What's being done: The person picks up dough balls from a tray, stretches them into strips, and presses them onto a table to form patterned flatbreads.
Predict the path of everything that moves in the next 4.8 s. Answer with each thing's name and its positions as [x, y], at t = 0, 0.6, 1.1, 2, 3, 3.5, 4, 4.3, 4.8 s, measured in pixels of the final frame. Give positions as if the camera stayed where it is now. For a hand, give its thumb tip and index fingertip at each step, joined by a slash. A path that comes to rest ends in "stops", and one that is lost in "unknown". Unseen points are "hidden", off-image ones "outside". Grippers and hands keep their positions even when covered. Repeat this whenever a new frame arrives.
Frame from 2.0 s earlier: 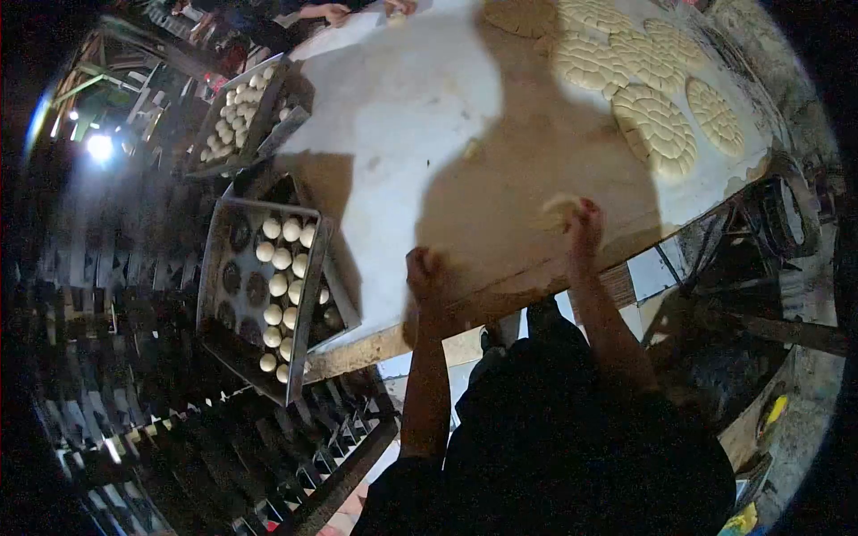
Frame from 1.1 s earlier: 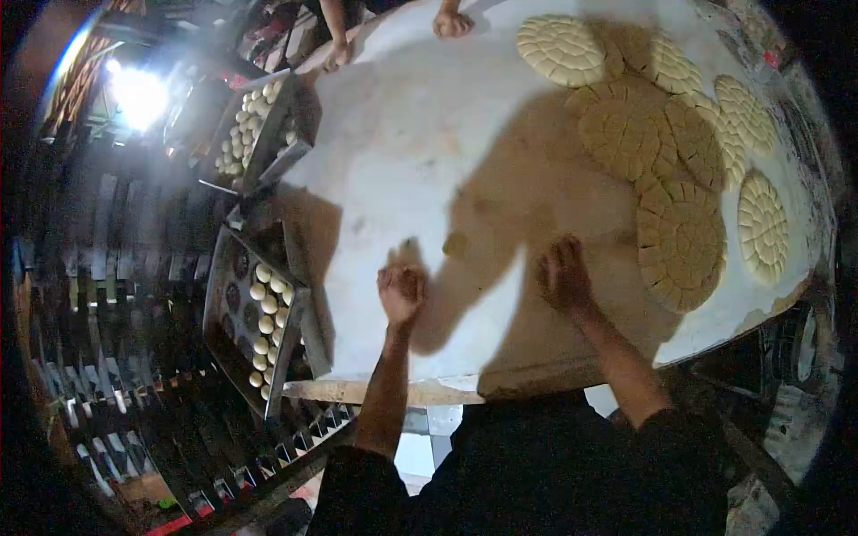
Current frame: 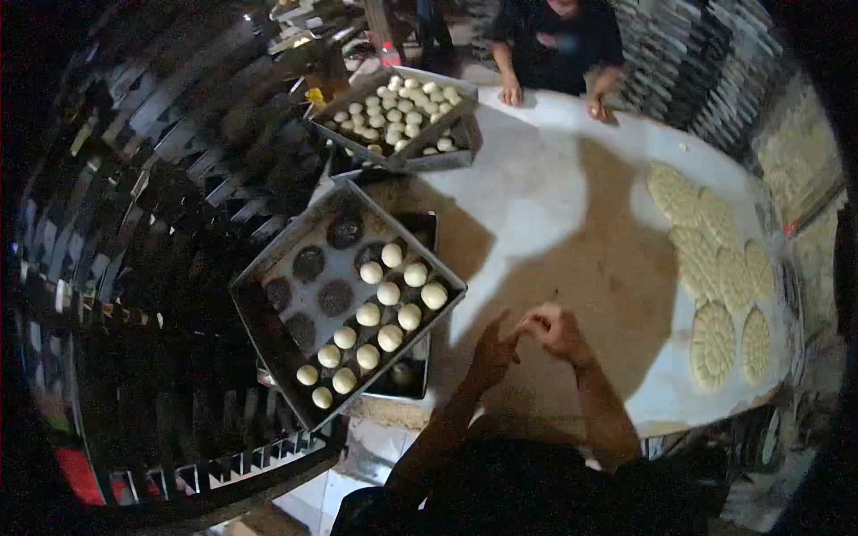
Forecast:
pale dough ball: hidden hidden hidden [562, 406] [575, 336] [545, 332] [336, 335] [327, 313] [328, 315]
pale dough ball: hidden [626, 362] [635, 385] [648, 375] hidden hidden hidden [349, 293] [349, 294]
left hand: [514, 333]/[516, 323] [631, 368]/[630, 362] [636, 380]/[629, 367] [576, 416]/[570, 407] [589, 336]/[586, 329] [552, 340]/[550, 330] [341, 337]/[330, 311] [331, 321]/[322, 299] [617, 353]/[618, 336]
right hand: [532, 318]/[533, 315] [636, 361]/[640, 368] [641, 391]/[654, 391] [646, 374]/[644, 371] [624, 354]/[627, 346] [629, 331]/[634, 329] [530, 333]/[528, 315] [338, 305]/[332, 290] [622, 333]/[627, 336]

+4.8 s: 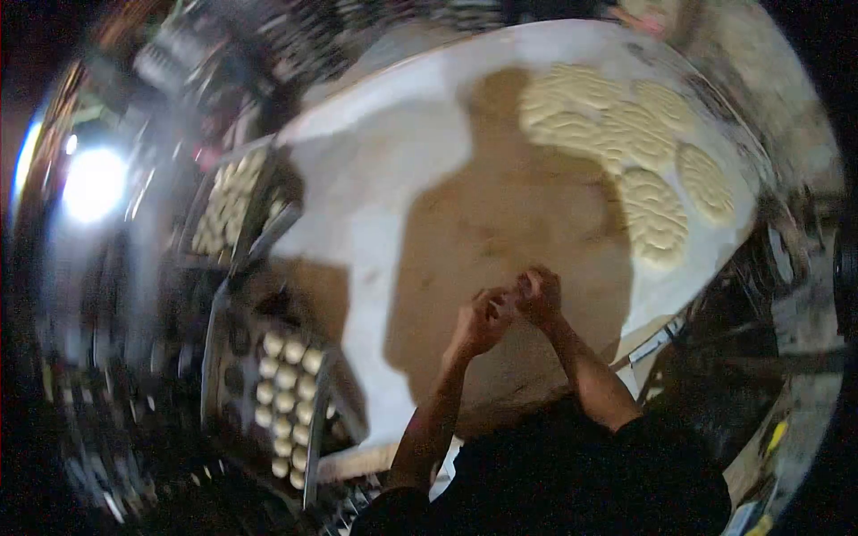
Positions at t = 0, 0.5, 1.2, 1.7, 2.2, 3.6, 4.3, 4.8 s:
pale dough ball: hidden [533, 170] [534, 295] hidden hidden [247, 465] [264, 458] [264, 458]
pale dough ball: hidden hidden [546, 300] [595, 299] hidden [362, 364] [265, 439] [265, 439]
left hand: [511, 313]/[505, 294] [551, 163]/[535, 166] [536, 294]/[531, 284] [478, 384]/[464, 371] [541, 344]/[532, 336] [261, 461]/[249, 449] [424, 349]/[400, 332] [531, 133]/[522, 133]
right hand: [518, 281]/[526, 279] [608, 268]/[612, 269] [551, 316]/[553, 302] [598, 306]/[602, 298] [563, 324]/[563, 313] [344, 378]/[332, 360] [434, 321]/[435, 312] [606, 275]/[610, 273]

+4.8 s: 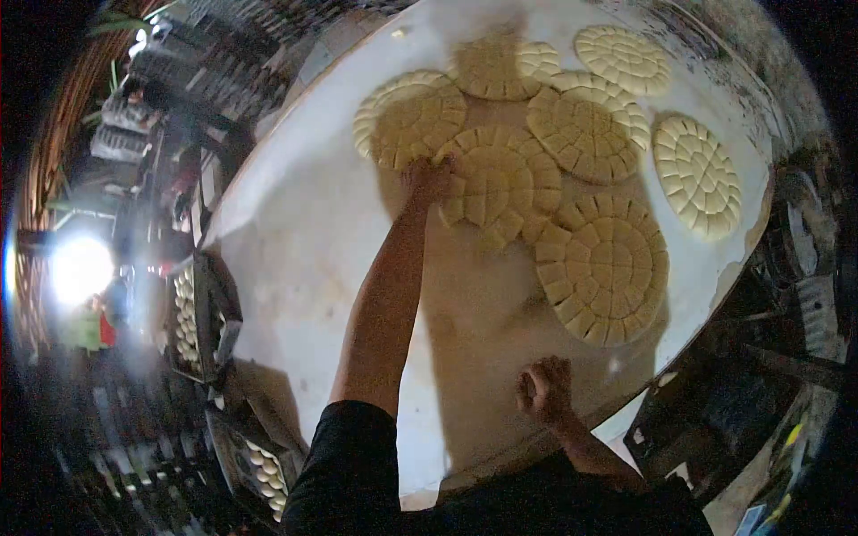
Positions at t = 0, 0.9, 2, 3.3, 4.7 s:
pale dough ball: [440, 172] [409, 459] hidden [227, 456] hidden
pale dough ball: hidden [431, 432] hidden [341, 411] hidden
left hand: [433, 165]/[426, 164] [405, 460]/[411, 452] [421, 460]/[416, 454] [230, 462]/[221, 455] [463, 196]/[439, 185]
right hand: [520, 383]/[527, 377] [420, 451]/[430, 439] [513, 406]/[512, 393] [311, 433]/[321, 414] [527, 380]/[534, 373]

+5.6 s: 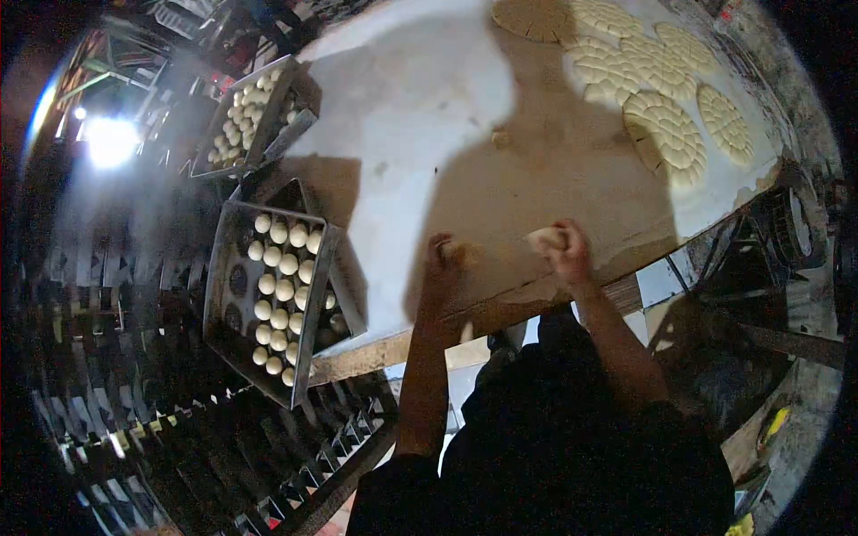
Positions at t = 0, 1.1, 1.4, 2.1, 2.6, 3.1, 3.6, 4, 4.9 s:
pale dough ball: [457, 252] hidden hidden [237, 300] [248, 302] stops
pale dough ball: [546, 240] hidden hidden [316, 222] [252, 276] stops
pale dough ball: hidden hidden hidden hidden hidden [587, 91] [593, 102] [557, 212] hidden
pale dough ball: hidden hidden hidden hidden hidden hidden hidden [565, 207] [599, 171]
left hand: [467, 253]/[460, 246] [515, 226]/[506, 216] [455, 217]/[447, 210] [244, 300]/[236, 294] [272, 264]/[262, 262] [601, 93]/[584, 84] [601, 87]/[596, 95] [557, 211]/[554, 204] [498, 211]/[482, 204]
right hand: [539, 239]/[555, 229] [576, 196]/[578, 182] [588, 142]/[596, 138] [276, 236]/[278, 222] [322, 207]/[320, 199] [619, 191]/[625, 186] [627, 167]/[630, 168] [574, 202]/[575, 203] [584, 169]/[593, 160]

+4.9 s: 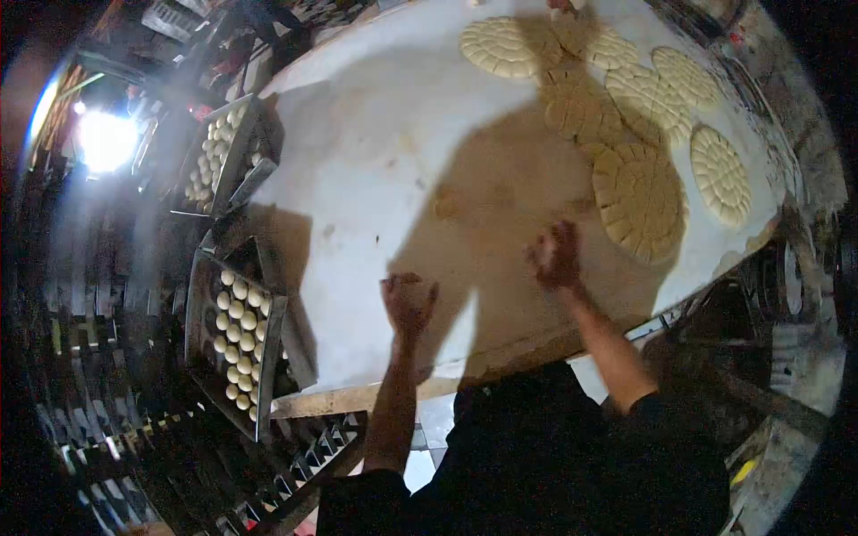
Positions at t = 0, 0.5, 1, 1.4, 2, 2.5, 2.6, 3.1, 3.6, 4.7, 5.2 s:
pale dough ball: hidden hidden hidden [298, 355] [219, 384] hidden hidden hidden hidden hidden hidden
pale dough ball: [546, 251] [530, 250] [514, 249] [498, 248] [222, 364] stops
pale dough ball: hidden hidden hidden hidden hidden hidden hidden [556, 130] [483, 287] [468, 264] [404, 294]
pale dough ball: hidden hidden hidden hidden hidden hidden hidden hidden [503, 292] [526, 230] hidden
left hand: [433, 286]/[417, 280] [439, 264]/[434, 260] [408, 281]/[404, 273] [272, 390]/[261, 376] [205, 391]/[191, 388] [502, 278]/[502, 248] [531, 202]/[520, 180] [568, 123]/[553, 125] [487, 285]/[486, 274] [474, 267]/[455, 256] [425, 296]/[409, 286]
right hand: [528, 249]/[541, 237] [509, 230]/[515, 217] [504, 205]/[515, 200] [463, 243]/[472, 238] [210, 377]/[203, 368] [550, 246]/[558, 250] [581, 256]/[587, 259] [579, 250]/[585, 245] [507, 282]/[518, 271] [535, 225]/[529, 221] [560, 266]/[563, 244]

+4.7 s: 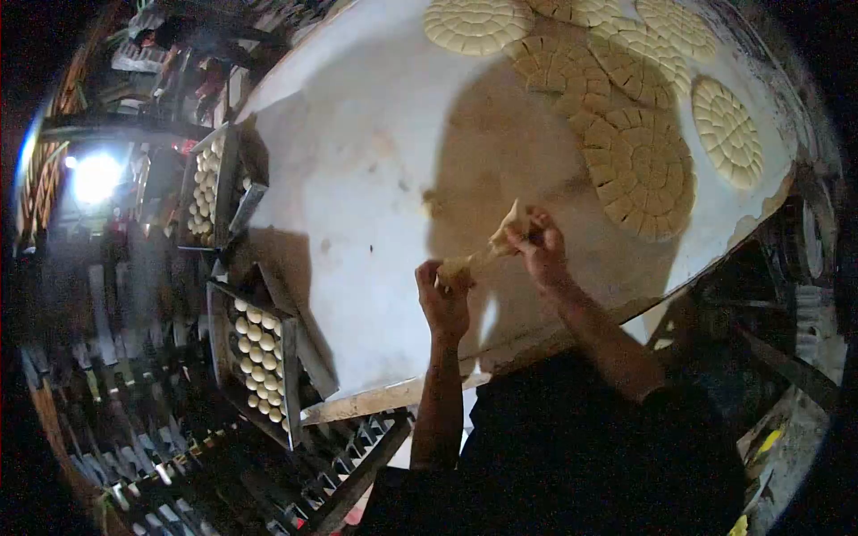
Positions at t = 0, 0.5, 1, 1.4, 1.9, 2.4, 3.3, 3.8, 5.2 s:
pale dough ball: [454, 271] [402, 301] [399, 305] [325, 306] [259, 305] [216, 304] hidden hidden hidden
pale dough ball: [509, 229] hidden hidden hidden [574, 265] [203, 320] hidden hidden hidden
pale dough piece: hidden hidden hidden hidden hidden hidden [531, 91] [523, 117] hidden
left hand: [461, 274]/[441, 264] [423, 301]/[406, 292] [415, 302]/[402, 293] [397, 330]/[387, 321] [361, 375]/[360, 358] [215, 308]/[204, 301] [547, 95]/[527, 85] [524, 105]/[508, 102] [468, 332]/[463, 324]
right hand: [518, 224]/[513, 217] [557, 256]/[558, 232] [521, 225]/[524, 209] [522, 216]/[528, 203] [542, 241]/[549, 239] [208, 326]/[201, 317] [558, 278]/[561, 277] [559, 269]/[566, 264] [523, 312]/[521, 296]

